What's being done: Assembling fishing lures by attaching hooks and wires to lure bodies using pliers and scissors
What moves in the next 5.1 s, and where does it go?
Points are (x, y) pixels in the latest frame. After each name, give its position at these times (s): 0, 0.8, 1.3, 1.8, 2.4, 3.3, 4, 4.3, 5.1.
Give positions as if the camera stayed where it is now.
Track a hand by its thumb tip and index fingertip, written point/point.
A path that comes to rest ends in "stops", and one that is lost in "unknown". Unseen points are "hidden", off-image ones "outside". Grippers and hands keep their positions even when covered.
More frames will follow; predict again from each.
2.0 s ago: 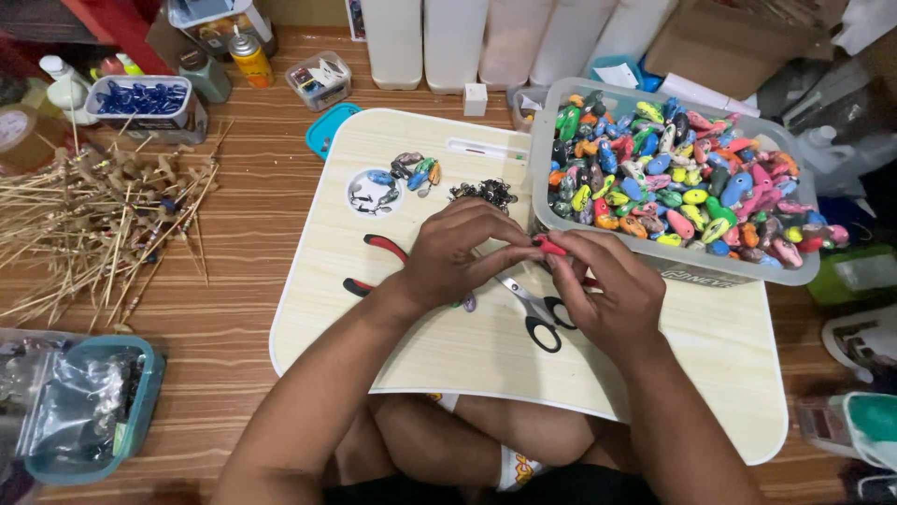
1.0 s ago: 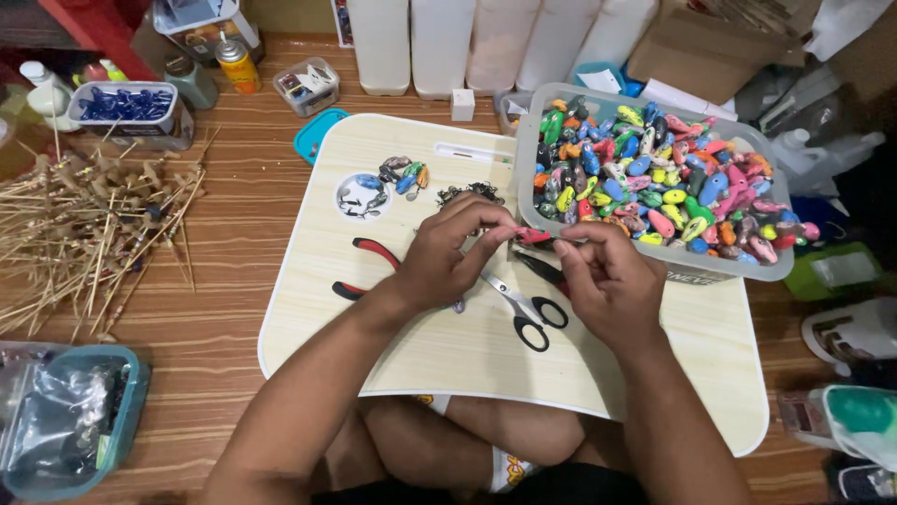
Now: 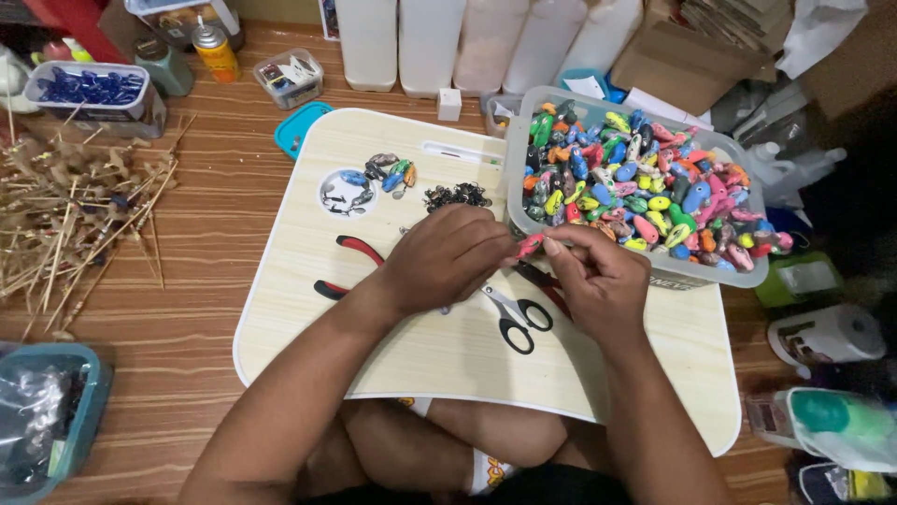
pink fishing lure: (530, 245) (521, 261) (520, 260) (519, 256) (511, 263) (515, 270) (515, 257) (496, 216) (508, 242)
left hand: (513, 255)/(519, 240) (522, 259)/(526, 247) (520, 250)/(525, 244) (521, 263)/(521, 247) (519, 251)/(520, 246) (520, 255)/(521, 255) (518, 263)/(485, 257) (498, 224)/(465, 225) (512, 245)/(480, 239)
right hand: (550, 243)/(547, 237) (536, 249)/(535, 246) (541, 251)/(539, 249) (534, 254)/(533, 251) (536, 252)/(536, 249) (538, 248)/(540, 247) (539, 246)/(534, 238) (525, 252)/(524, 241) (521, 254)/(529, 251)

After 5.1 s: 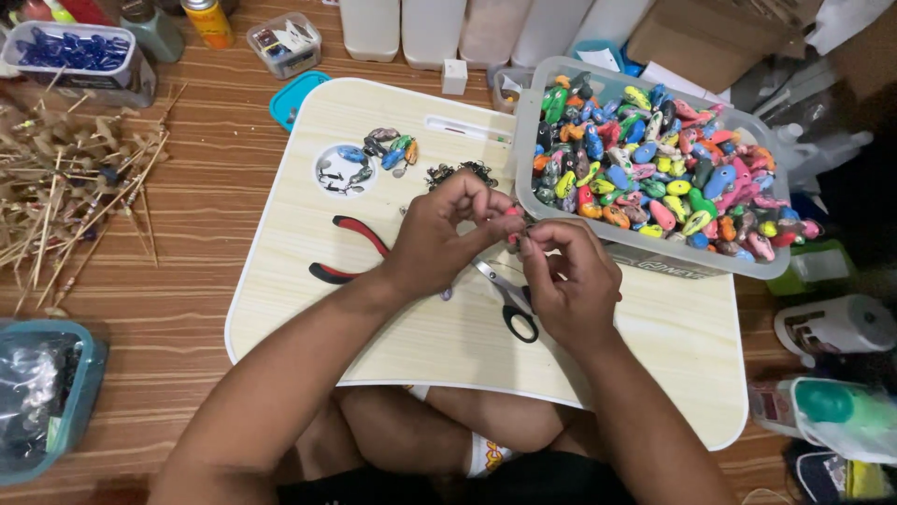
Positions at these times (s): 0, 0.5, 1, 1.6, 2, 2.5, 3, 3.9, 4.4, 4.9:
pink fishing lure: (514, 224) (514, 247) (518, 243) (527, 239) (529, 240) (526, 245) (524, 241) (521, 231) (502, 215) (508, 226)
red-handled needle-nose pliers: hidden hidden hidden hidden hidden hidden hidden hidden (549, 269) (577, 267)
left hand: (518, 228)/(485, 221) (513, 232)/(526, 223) (512, 232)/(512, 231) (518, 253)/(533, 225) (519, 256)/(535, 225) (517, 261)/(534, 229) (507, 240)/(525, 215) (506, 231)/(522, 208) (509, 236)/(511, 189) (509, 248)/(518, 207)
right hand: (527, 238)/(535, 235) (531, 255)/(533, 249) (528, 260)/(536, 238) (548, 255)/(558, 232) (544, 256)/(560, 234) (540, 262)/(554, 242) (528, 267)/(554, 248) (528, 260)/(558, 241) (571, 300)/(588, 267) (598, 292)/(610, 288)

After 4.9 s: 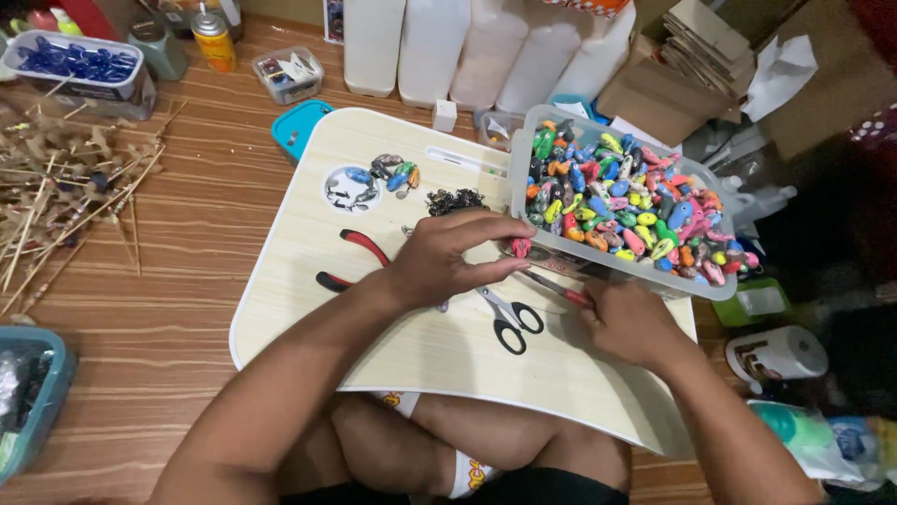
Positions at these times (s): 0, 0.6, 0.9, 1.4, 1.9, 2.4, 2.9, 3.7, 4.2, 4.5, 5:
pink fishing lure: (520, 247) (533, 265) (530, 268) (529, 268) (525, 266) (524, 255) (525, 264) (547, 308) (544, 306) (536, 280) (530, 276)
red-handled needle-nose pliers: (566, 292) (594, 295) (594, 297) (591, 298) (584, 293) (593, 294) (592, 291) (587, 316) (596, 309) (602, 296) (596, 297)
left hand: (519, 266)/(531, 230) (530, 292)/(545, 258) (528, 288)/(543, 260) (531, 289)/(535, 266) (532, 284)/(532, 267) (526, 280)/(531, 253) (526, 284)/(530, 262) (537, 333)/(557, 308) (545, 332)/(559, 308) (536, 296)/(545, 275) (535, 288)/(533, 269)
right hand: (585, 315)/(595, 313) (608, 315)/(596, 295) (608, 317)/(599, 295) (604, 317)/(602, 305) (590, 295)/(597, 287) (601, 313)/(594, 295) (602, 313)/(596, 291) (571, 329)/(583, 326) (590, 322)/(591, 308) (623, 310)/(621, 283) (620, 309)/(629, 289)

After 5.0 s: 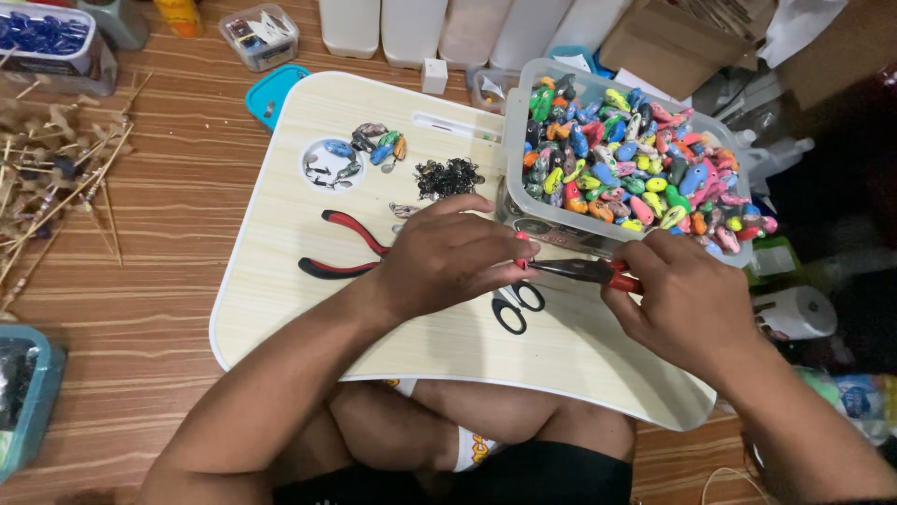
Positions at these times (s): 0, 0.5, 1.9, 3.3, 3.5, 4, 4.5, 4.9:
pink fishing lure: (521, 254) (520, 251) (512, 228) (525, 235) stops
red-handled needle-nose pliers: (594, 271) (595, 260) (565, 259) hidden hidden hidden hidden hidden
left hand: (527, 267)/(524, 247) (522, 259)/(521, 247) (515, 249)/(523, 217) (520, 246)/(534, 223) (519, 243)/(537, 221) (524, 245)/(540, 221) (519, 238)/(528, 210) (523, 247)/(530, 221)
right hand: (620, 284)/(629, 262) (632, 242)/(632, 239) (527, 244)/(525, 226) (532, 247)/(539, 234) (532, 249)/(540, 235) (535, 254)/(543, 242) (537, 249)/(546, 233) (535, 251)/(544, 234)

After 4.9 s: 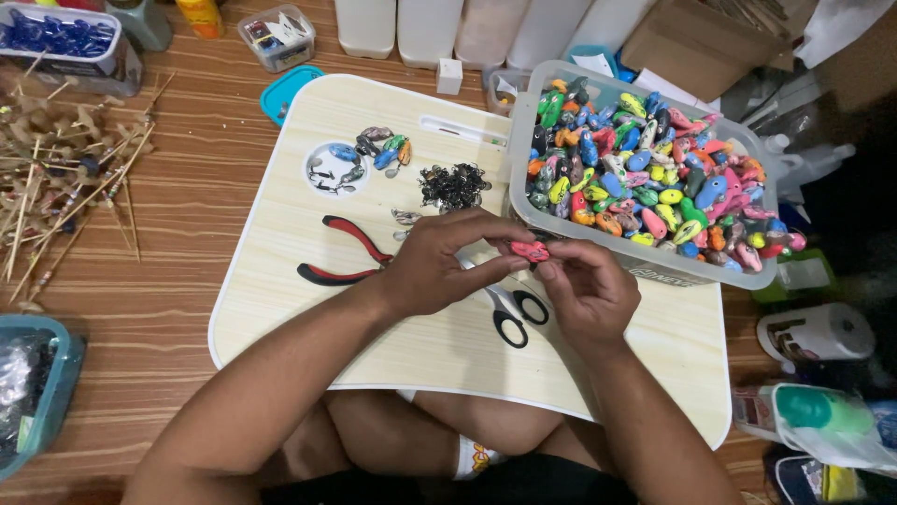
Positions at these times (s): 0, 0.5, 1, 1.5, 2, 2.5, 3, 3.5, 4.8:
right hand: (538, 266)/(548, 249) (523, 268)/(540, 234) (526, 266)/(539, 244) (524, 266)/(529, 249) (529, 267)/(538, 253) (528, 262)/(542, 239) (535, 264)/(542, 246) (536, 267)/(546, 250) (530, 270)/(542, 256)

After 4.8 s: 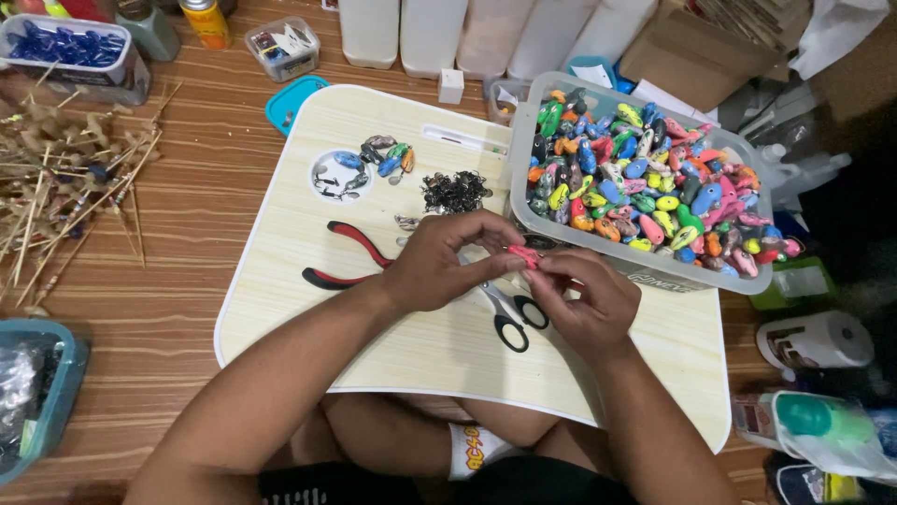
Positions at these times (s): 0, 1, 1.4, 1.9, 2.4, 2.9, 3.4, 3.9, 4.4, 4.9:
pink fishing lure: (524, 257) (526, 249) (443, 185) (396, 209) (405, 217) (405, 217) hidden hidden hidden hidden
left hand: (517, 264)/(518, 242) (511, 257)/(519, 233) (438, 180)/(459, 170) (396, 218)/(411, 206) (376, 151)/(396, 133) (418, 191)/(427, 180) (448, 204)/(448, 189) (467, 182)/(467, 179) (470, 178)/(464, 180) (464, 167)/(463, 167)
right hand: (531, 271)/(543, 257) (535, 261)/(547, 247) (527, 259)/(532, 248) (521, 264)/(522, 253) (515, 271)/(514, 259) (507, 273)/(509, 266) stops

